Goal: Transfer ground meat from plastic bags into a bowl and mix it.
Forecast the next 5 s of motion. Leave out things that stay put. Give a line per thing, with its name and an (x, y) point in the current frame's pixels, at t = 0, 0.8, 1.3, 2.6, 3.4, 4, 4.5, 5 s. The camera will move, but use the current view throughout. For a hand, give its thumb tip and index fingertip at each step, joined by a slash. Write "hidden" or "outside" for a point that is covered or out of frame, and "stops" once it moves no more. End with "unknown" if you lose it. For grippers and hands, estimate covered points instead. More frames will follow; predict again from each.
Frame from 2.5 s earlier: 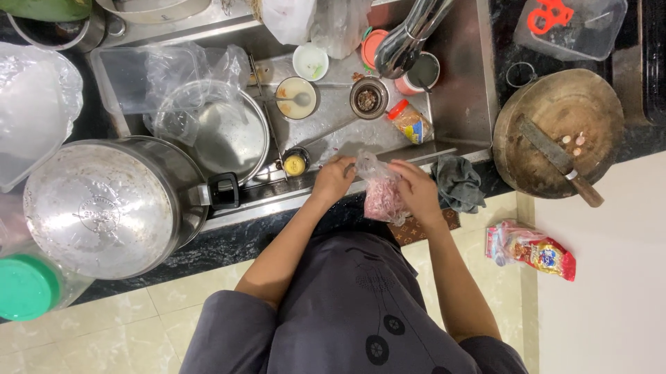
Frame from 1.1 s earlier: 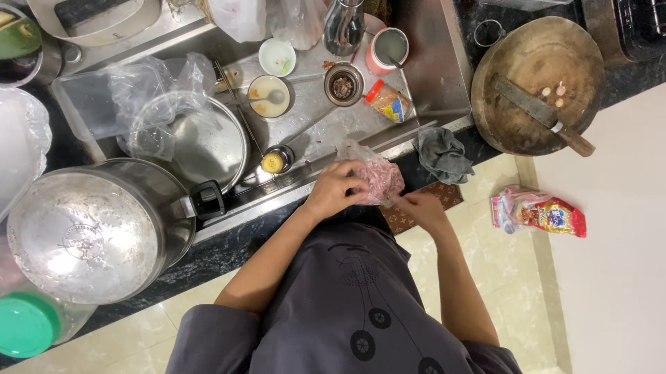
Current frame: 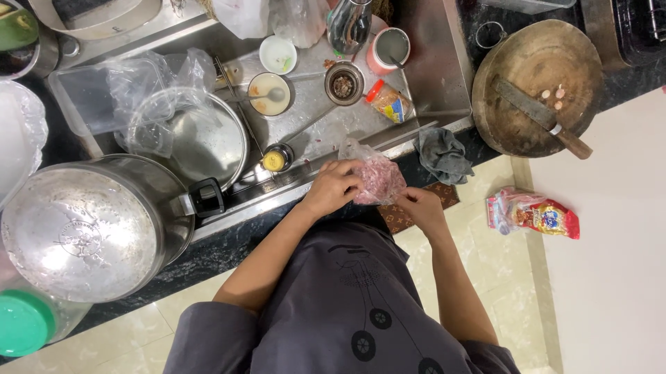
clear plastic bag of ground meat: (377, 178) (372, 175) (370, 176) (373, 175) (374, 177) (370, 177) (364, 174) (364, 171)
left hand: (357, 192)/(357, 190) (324, 168)/(324, 160) (320, 165)/(326, 158) (334, 156)/(329, 151) (332, 151)/(328, 145) (334, 158)/(341, 148) (353, 190)/(359, 166) (384, 196)/(391, 164)
right hand: (396, 199)/(396, 203) (395, 196)/(396, 202) (407, 173)/(407, 168) (382, 143)/(385, 142) (385, 133)/(386, 129) (391, 145)/(385, 140) (376, 179)/(375, 162) (391, 182)/(399, 159)

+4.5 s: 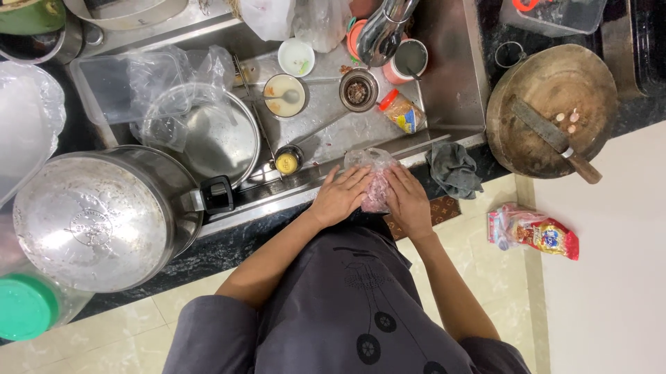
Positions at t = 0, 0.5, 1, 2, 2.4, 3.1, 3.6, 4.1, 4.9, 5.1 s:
clear plastic bag of ground meat: (376, 183) (376, 179) (376, 173) (376, 172) (388, 180) (383, 171) (383, 169) (382, 168) (387, 180) (387, 179)
left hand: (364, 198)/(371, 175) (395, 205)/(404, 175) (393, 198)/(402, 171) (392, 193)/(402, 168) (383, 181)/(392, 156) (404, 199)/(411, 166) (400, 196)/(410, 168) (401, 191)/(410, 167) (370, 172)/(377, 146) (361, 195)/(371, 174)
right hand: (389, 188)/(389, 172) (403, 193)/(412, 170) (396, 189)/(408, 165) (396, 185)/(409, 163) (406, 202)/(417, 178) (403, 204)/(413, 180) (399, 202)/(410, 181) (399, 201)/(412, 179) (409, 204)/(423, 181) (387, 217)/(393, 193)

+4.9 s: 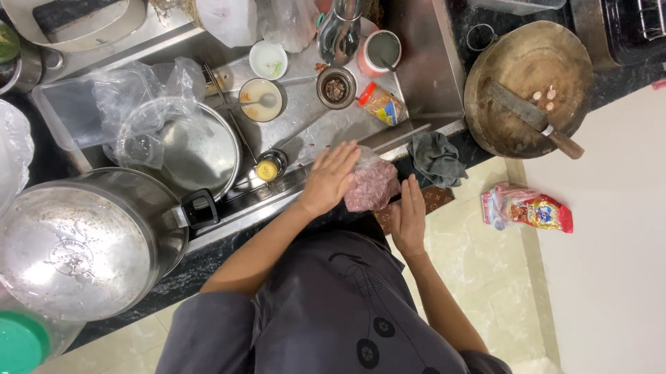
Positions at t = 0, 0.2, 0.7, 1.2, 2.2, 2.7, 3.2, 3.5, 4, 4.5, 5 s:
clear plastic bag of ground meat: (370, 183) (372, 181) (368, 181) (363, 172) (358, 166) (355, 163) (368, 174) (363, 168) (363, 168) (362, 166) (355, 160)
left hand: (353, 176)/(357, 149) (346, 200)/(354, 177) (375, 227)/(398, 193) (384, 205)/(395, 176) (374, 204)/(375, 166) (374, 197)/(374, 165) (374, 208)/(377, 161) (386, 214)/(401, 180) (385, 200)/(396, 175) (384, 205)/(381, 165) (371, 195)/(363, 162)
right hand: (395, 205)/(407, 181) (375, 219)/(378, 195) (399, 203)/(409, 179) (396, 201)/(402, 179) (379, 193)/(382, 170) (378, 190)/(380, 168) (391, 189)/(399, 166) (398, 203)/(406, 182) (388, 204)/(400, 183) (390, 178)/(389, 159) (375, 172)/(369, 158)

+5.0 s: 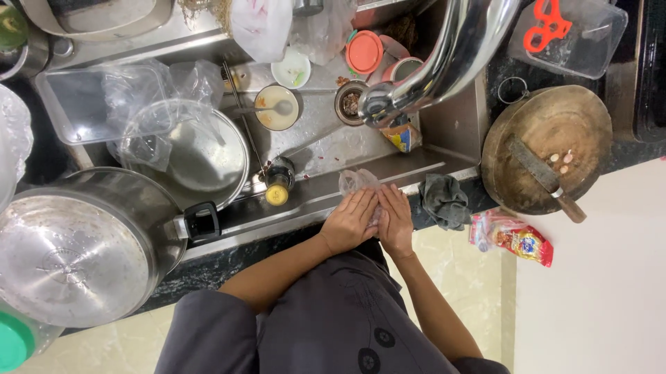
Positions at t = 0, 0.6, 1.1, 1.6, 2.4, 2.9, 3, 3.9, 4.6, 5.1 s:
clear plastic bag of ground meat: (366, 192) (365, 193) (371, 208) (369, 195) (369, 194) (366, 190) (367, 189) (367, 196) (376, 199) (363, 191)
left hand: (377, 230)/(374, 196) (377, 227)/(374, 196) (344, 209)/(336, 180) (393, 236)/(408, 213) (392, 229)/(405, 215) (387, 226)/(395, 206) (387, 222)/(395, 205) (379, 231)/(391, 203) (374, 229)/(382, 207) (388, 223)/(394, 194)
right hand: (385, 208)/(380, 192) (384, 207)/(380, 192) (399, 209)/(405, 187) (420, 204)/(415, 181) (407, 206)/(405, 185) (393, 216)/(398, 193) (392, 215)/(399, 193) (393, 222)/(403, 199) (380, 225)/(388, 203) (391, 223)/(399, 199)

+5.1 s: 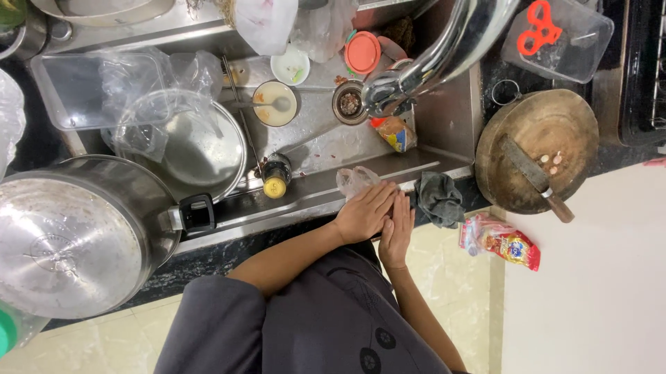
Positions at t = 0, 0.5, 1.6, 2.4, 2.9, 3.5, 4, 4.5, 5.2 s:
clear plastic bag of ground meat: (363, 188) (360, 185) (366, 193) (362, 190) (360, 187) (363, 187) (360, 189) (364, 203) (364, 199)
left hand: (387, 220)/(394, 191) (386, 210)/(392, 190) (365, 223)/(370, 196) (379, 230)/(386, 200) (378, 220)/(384, 197) (366, 224)/(368, 195) (365, 222)/(367, 197) (351, 190)/(349, 185) (369, 175)/(369, 167)
right hand: (390, 220)/(398, 197) (385, 219)/(397, 198) (373, 214)/(377, 196) (388, 211)/(391, 190) (388, 210)/(390, 190) (374, 215)/(376, 192) (372, 214)/(375, 193) (380, 187)/(380, 182) (357, 193)/(370, 176)

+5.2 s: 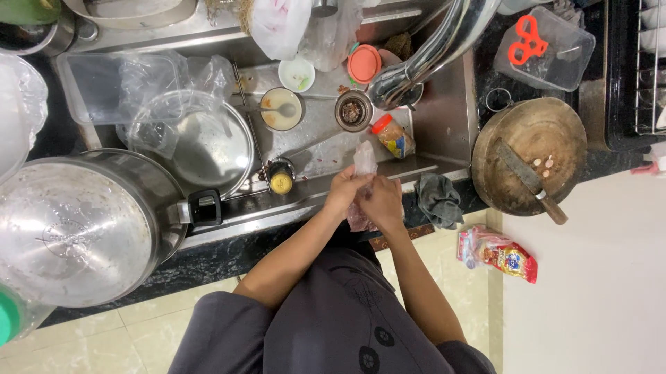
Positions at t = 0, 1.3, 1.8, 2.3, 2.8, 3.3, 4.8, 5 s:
clear plastic bag of ground meat: (364, 199) (365, 203) (364, 198) (372, 195) (403, 198) (412, 196) (435, 155) (460, 156)
metal faucet lever handle: (324, 7) (324, 7) (324, 7) (324, 7) (359, 16) (351, 12) stops
left hand: (370, 176)/(370, 169) (347, 139)/(349, 152) (338, 132)/(350, 152) (348, 95)/(333, 86) (363, 44)/(354, 12) (385, 102)/(385, 90) (396, 142)/(396, 127) (413, 148)/(416, 139)
right hand: (358, 193)/(371, 177) (352, 170)/(357, 178) (353, 174)/(359, 179) (380, 186)/(382, 190) (417, 191)/(412, 193) (427, 186)/(419, 192) (459, 162)/(456, 158) (491, 155)/(482, 158)

